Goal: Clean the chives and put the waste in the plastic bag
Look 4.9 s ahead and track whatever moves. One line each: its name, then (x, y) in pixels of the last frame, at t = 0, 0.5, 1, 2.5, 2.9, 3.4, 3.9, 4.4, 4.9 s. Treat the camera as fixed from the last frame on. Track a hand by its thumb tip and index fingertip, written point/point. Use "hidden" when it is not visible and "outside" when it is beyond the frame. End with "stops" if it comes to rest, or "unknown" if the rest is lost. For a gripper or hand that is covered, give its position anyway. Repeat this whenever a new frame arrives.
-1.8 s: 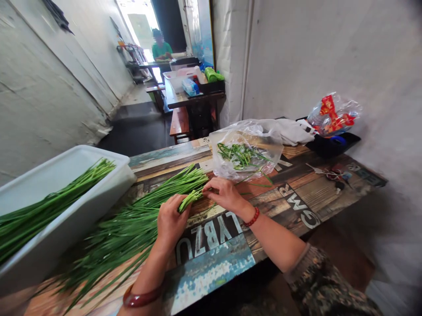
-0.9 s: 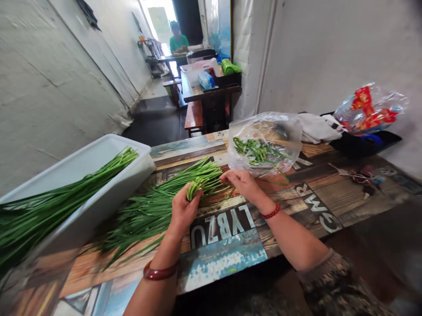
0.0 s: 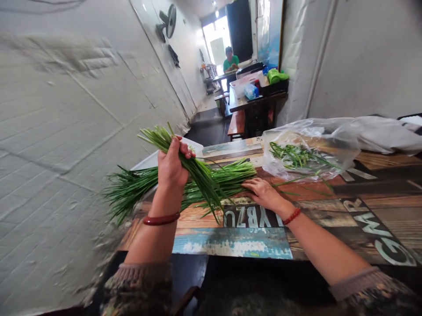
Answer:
bunch of green chives: (193, 169) (98, 138) (143, 175) (159, 170) hidden hidden hidden hidden hidden
bunch of green chives: (223, 183) (223, 183) (223, 183) (223, 183) (211, 185) stops
left hand: (178, 132)/(181, 139) (183, 129)/(178, 127) (192, 155)/(185, 151) (241, 182)/(242, 184) (239, 180)/(240, 182) (245, 183)/(246, 182) (246, 184)/(247, 185) stops
right hand: (248, 193)/(241, 186) (248, 194)/(241, 187) (247, 193)/(240, 184) (269, 185)/(269, 187) (257, 176)/(254, 180) (254, 177)/(253, 178) (250, 183)/(250, 183) (253, 173)/(254, 178) (266, 165)/(265, 166)

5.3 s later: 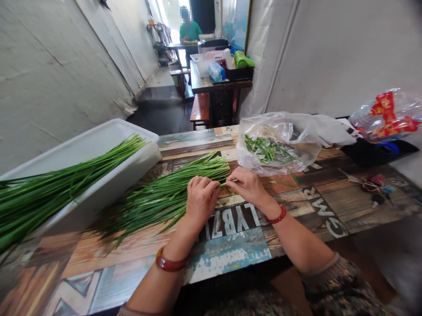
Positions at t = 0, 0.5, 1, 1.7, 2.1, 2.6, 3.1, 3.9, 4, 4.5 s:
bunch of green chives: (179, 202) (180, 201) (178, 202) (178, 204) (178, 204) (170, 204) (172, 202) (176, 206) stops
left hand: (219, 188)/(220, 187) (219, 187)/(219, 187) (210, 184)/(212, 183) (215, 187)/(215, 187) (214, 186)/(214, 186) (206, 181)/(205, 184) (208, 182)/(209, 181) (216, 188)/(213, 193) stops
right hand: (227, 182)/(228, 186) (266, 153)/(261, 145) (242, 167)/(236, 165) (233, 172)/(232, 177) (229, 178)/(229, 180) (233, 173)/(230, 176) (227, 180)/(226, 181) (224, 182)/(224, 183) (220, 186)/(221, 186) (235, 168)/(233, 174)

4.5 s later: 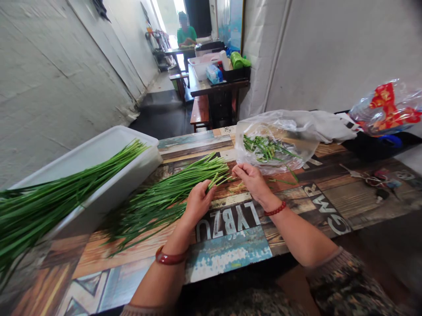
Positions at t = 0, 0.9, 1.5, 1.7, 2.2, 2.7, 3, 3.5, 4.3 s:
left hand: (215, 186)/(213, 193) (207, 182)/(208, 186) (212, 185)/(214, 185) (216, 189)/(216, 188) (215, 187)/(213, 192) (214, 186)/(214, 189) (214, 187)/(215, 191) (207, 182)/(209, 184) (211, 183)/(212, 184)
right hand: (233, 168)/(232, 174) (227, 179)/(223, 178) (228, 179)/(228, 182) (228, 179)/(228, 183) (231, 173)/(231, 176) (257, 157)/(253, 151) (238, 168)/(235, 166) (230, 174)/(228, 178) (229, 178)/(227, 180)

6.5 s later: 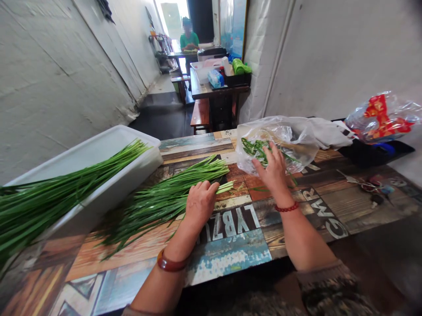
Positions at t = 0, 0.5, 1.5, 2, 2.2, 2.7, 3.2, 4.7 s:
bunch of green chives: (178, 206) (178, 207) (177, 207) (181, 207) (175, 205) (119, 193) (69, 182) (60, 193)
small bunch of green chives: hidden hidden hidden hidden hidden hidden (183, 189) (175, 202)
left hand: (214, 192)/(217, 188) (214, 193)/(217, 189) (213, 196)/(215, 186) (217, 192)/(216, 188) (209, 189)/(208, 185) unknown
right hand: (259, 158)/(259, 154) (259, 159)/(255, 162) (233, 174)/(230, 179) (238, 168)/(234, 173) (239, 167)/(235, 175) (226, 181)/(226, 179) (228, 185)/(227, 183) (228, 181)/(226, 183)

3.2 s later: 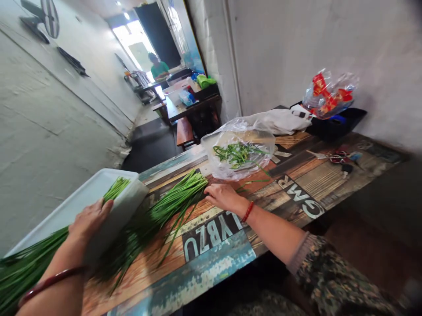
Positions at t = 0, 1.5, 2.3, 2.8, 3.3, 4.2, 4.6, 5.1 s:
bunch of green chives: (59, 239) (46, 252) hidden hidden hidden hidden hidden hidden
small bunch of green chives: (164, 215) (156, 230) (161, 232) (162, 228) stops
left hand: (103, 219)/(98, 217) (197, 204)/(199, 198) (194, 203)/(196, 203) (195, 203)/(197, 205) (196, 202)/(196, 204) (199, 204)/(200, 203) (202, 207)/(203, 207) (198, 203)/(200, 204)
right hand: (208, 197)/(208, 196) (202, 195)/(202, 197) (213, 195)/(211, 195) (209, 186)/(209, 190) (214, 193)/(212, 194) (210, 196)/(208, 197) (206, 193)/(207, 194) (204, 199)/(204, 198)

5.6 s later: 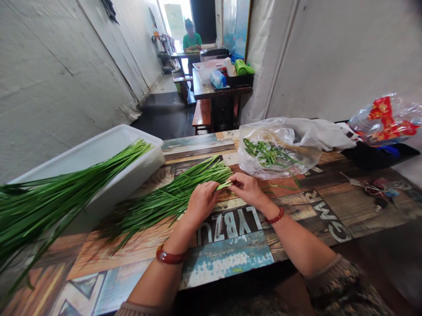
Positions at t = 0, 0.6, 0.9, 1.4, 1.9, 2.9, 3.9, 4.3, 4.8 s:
left hand: (221, 190)/(220, 191) (215, 183)/(215, 187) (217, 186)/(214, 194) (215, 184)/(216, 185) (213, 182)/(214, 185) (214, 184)/(216, 185) (202, 178)/(204, 171) (222, 189)/(222, 192) (220, 187)/(218, 193)
right hand: (229, 186)/(227, 185) (229, 183)/(230, 181) (243, 168)/(242, 170) (247, 168)/(241, 166) (234, 182)/(231, 182) (234, 182)/(232, 184) (235, 184)/(232, 185) (233, 185)/(231, 185) (227, 187)/(228, 186)

